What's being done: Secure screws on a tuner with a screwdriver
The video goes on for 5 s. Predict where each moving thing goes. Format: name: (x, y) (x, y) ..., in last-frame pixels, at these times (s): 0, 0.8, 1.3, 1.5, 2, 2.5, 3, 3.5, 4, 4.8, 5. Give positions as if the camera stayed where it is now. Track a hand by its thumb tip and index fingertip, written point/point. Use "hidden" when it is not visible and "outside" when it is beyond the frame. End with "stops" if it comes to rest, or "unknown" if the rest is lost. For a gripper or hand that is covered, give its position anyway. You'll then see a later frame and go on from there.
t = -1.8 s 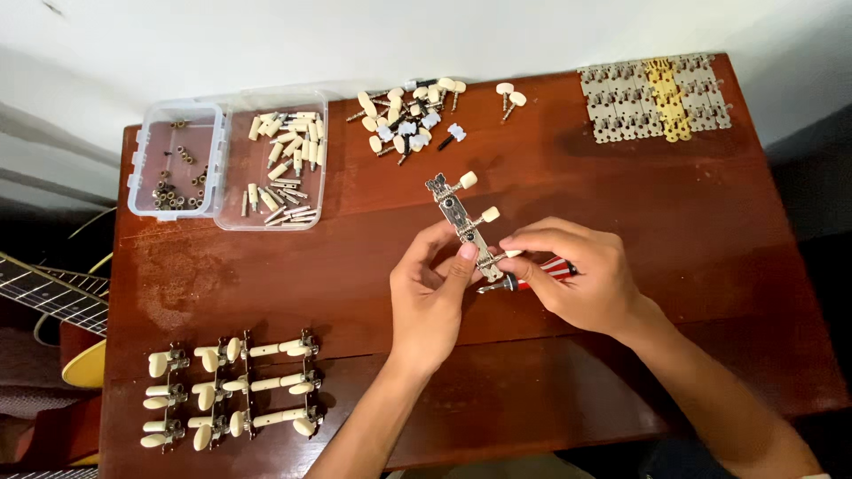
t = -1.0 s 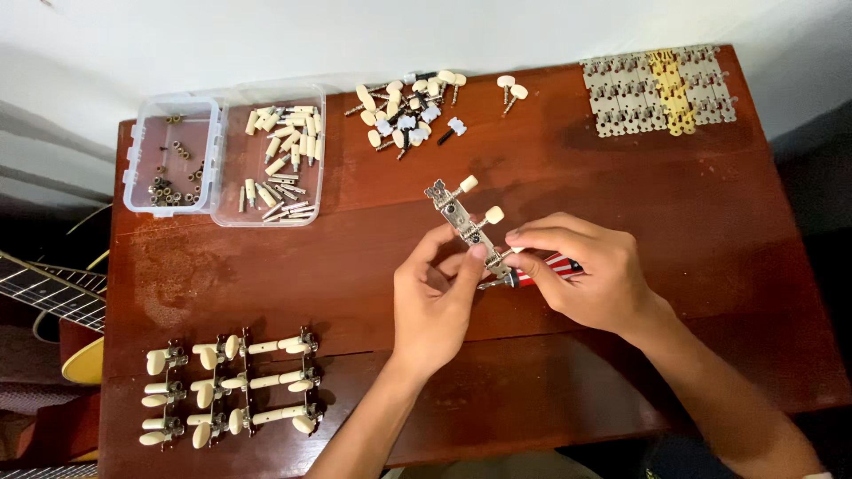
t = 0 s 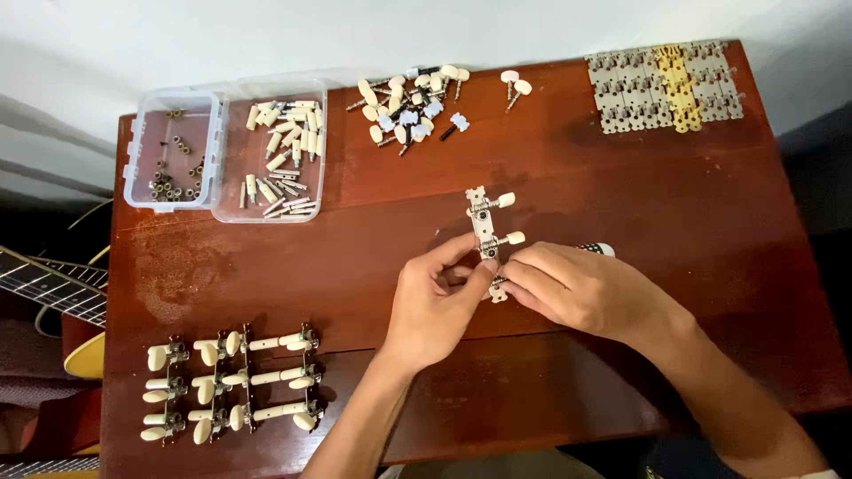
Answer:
silver tuner plate with cream keys: (486, 243) (488, 245) (475, 235) (467, 231) (464, 234) (457, 239) (454, 240) (448, 240) (426, 230) stops
cream tuning key with metal shaft: hidden hidden (516, 262) (513, 249) (514, 234) (509, 235) (503, 238) (492, 235) (467, 221) stops
left hand: (489, 268)/(494, 239) (495, 271)/(494, 245) (490, 257)/(490, 228) (482, 252)/(478, 225) (490, 253)/(477, 231) (504, 258)/(481, 230) (499, 258)/(474, 232) (492, 257)/(467, 232) (466, 240)/(450, 228) (461, 239)/(445, 221) (460, 239)/(444, 220)
right hand: (509, 274)/(502, 268) (508, 277)/(502, 273) (506, 280)/(505, 244) (512, 276)/(507, 238) (517, 255)/(515, 216) (517, 256)/(527, 217) (512, 257)/(523, 225) (515, 249)/(519, 218) (513, 222)/(517, 206) (288, 101)/(269, 121) (273, 105)/(257, 120)

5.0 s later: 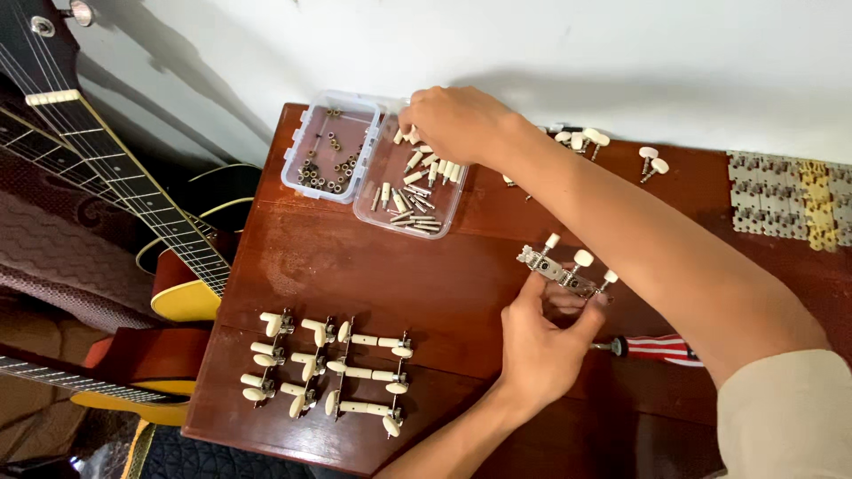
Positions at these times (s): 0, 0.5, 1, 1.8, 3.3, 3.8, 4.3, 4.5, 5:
silver tuner plate with cream keys: (562, 275) (560, 274) (560, 272) (570, 274) (585, 294) stops
cream tuning key with metal shaft: (607, 281) (603, 281) (607, 277) (618, 280) (634, 303) stops
cream string roller post: hidden hidden (393, 136) (685, 282) hidden hidden hidden hidden hidden
left hand: (600, 299)/(580, 275) (600, 296)/(580, 276) (599, 295)/(575, 263) (582, 292)/(577, 273) (605, 315)/(597, 289) (603, 312)/(595, 289) (609, 310)/(601, 283) stops
right hand: (433, 127)/(411, 136) (433, 134)/(414, 144) (395, 136)/(397, 139) (673, 292)/(679, 275) (629, 336)/(634, 315) (629, 345)/(636, 314) (632, 337)/(630, 316) (635, 333)/(622, 314) (632, 330)/(621, 308)

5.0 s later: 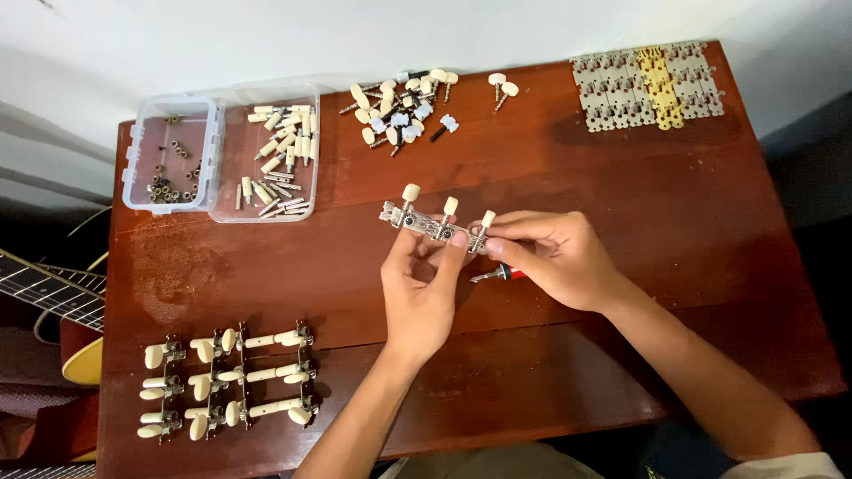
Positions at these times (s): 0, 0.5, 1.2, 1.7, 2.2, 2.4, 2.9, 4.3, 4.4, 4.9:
silver tuner plate with cream keys: (439, 232) (439, 230) (431, 216) (421, 222) (419, 219) (419, 218) (417, 215) (419, 225) stops
cream tuning key with metal shaft: (486, 224) (484, 222) (471, 207) (458, 217) (454, 217) (453, 217) (449, 217) (462, 213) stops
left hand: (464, 236)/(456, 218) (460, 237)/(452, 217) (447, 219)/(438, 243) (438, 226)/(432, 246) (448, 237)/(429, 259) (448, 240)/(421, 265) (433, 219)/(428, 240) (436, 232)/(431, 218) stops
right hand: (488, 250)/(476, 233) (492, 243)/(480, 231) (503, 201)/(494, 197) (190, 154)/(197, 163) (207, 128)/(179, 134) (214, 129)/(198, 139) (142, 153)/(141, 155) (468, 234)/(467, 226) (470, 235)/(467, 227) (465, 243)/(462, 233)

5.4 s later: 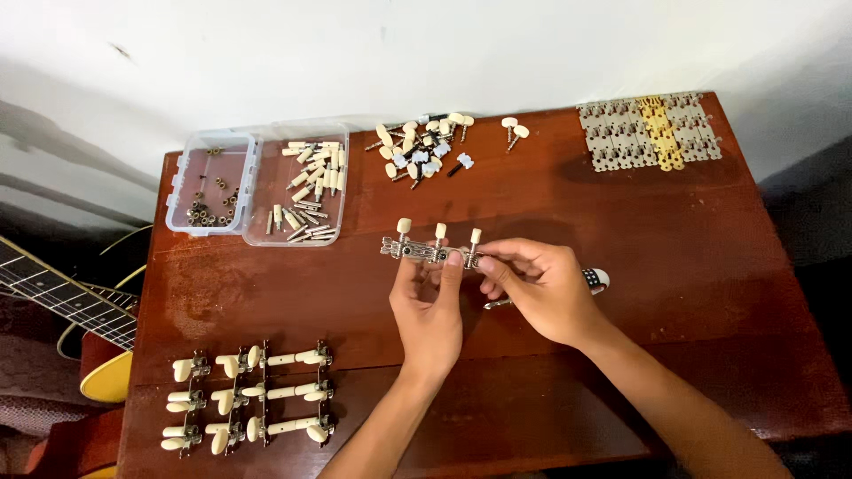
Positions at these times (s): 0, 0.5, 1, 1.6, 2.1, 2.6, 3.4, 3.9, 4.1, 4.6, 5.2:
left hand: (455, 257)/(451, 254) (458, 260)/(452, 258) (456, 256)/(451, 248) (445, 245)/(438, 270) (455, 252)/(450, 256) (440, 259)/(437, 261) (450, 249)/(445, 268) (443, 249)/(437, 268) (444, 254)/(438, 250) stops
right hand: (481, 260)/(476, 253) (483, 266)/(480, 254) (482, 269)/(479, 255) (519, 225)/(519, 208) (211, 195)/(216, 204) (196, 175)/(213, 185) (198, 182)/(206, 191) (403, 218)/(401, 226) (480, 251)/(462, 258) (494, 257)/(478, 253) (493, 251)/(481, 254)

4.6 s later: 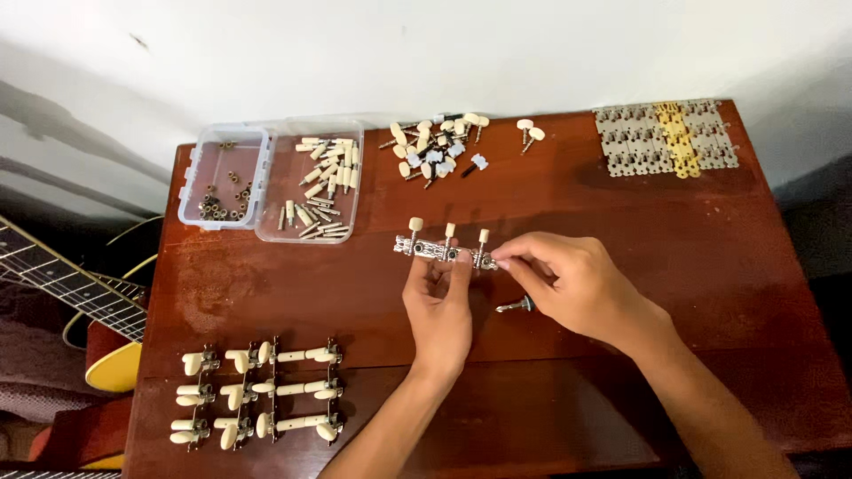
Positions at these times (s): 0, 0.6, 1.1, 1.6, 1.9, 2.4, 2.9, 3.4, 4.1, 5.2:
right hand: (509, 260)/(494, 255) (509, 254)/(497, 257) (504, 259)/(491, 266) (498, 261)/(489, 265) (499, 262)/(487, 267) (492, 268)/(490, 272) (505, 258)/(498, 255) (495, 262)/(483, 266) (493, 263)/(485, 270) (503, 261)/(493, 271)

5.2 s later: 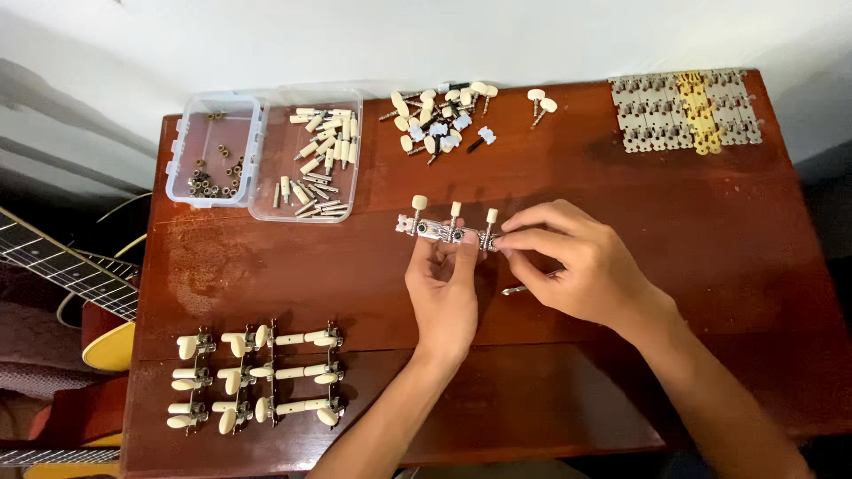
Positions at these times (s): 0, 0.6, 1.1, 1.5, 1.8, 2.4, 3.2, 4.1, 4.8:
American flag screwdriver: (559, 278) (559, 278) (559, 278) (569, 281) (585, 275) (591, 281) (579, 277) (568, 269) (572, 273)
left hand: (473, 237)/(465, 227) (472, 235)/(463, 223) (471, 238)/(463, 225) (469, 235)/(467, 234) (468, 233)/(462, 255) (475, 236)/(467, 255) (476, 237)/(468, 255) (469, 238)/(466, 237) (470, 241)/(470, 252)
right hand: (514, 242)/(503, 252) (511, 240)/(502, 253) (518, 240)/(506, 246) (562, 297)/(553, 272) (578, 286)/(579, 257) (586, 290)/(594, 268) (575, 286)/(580, 269) (563, 283)/(571, 259) (561, 302)/(590, 254)

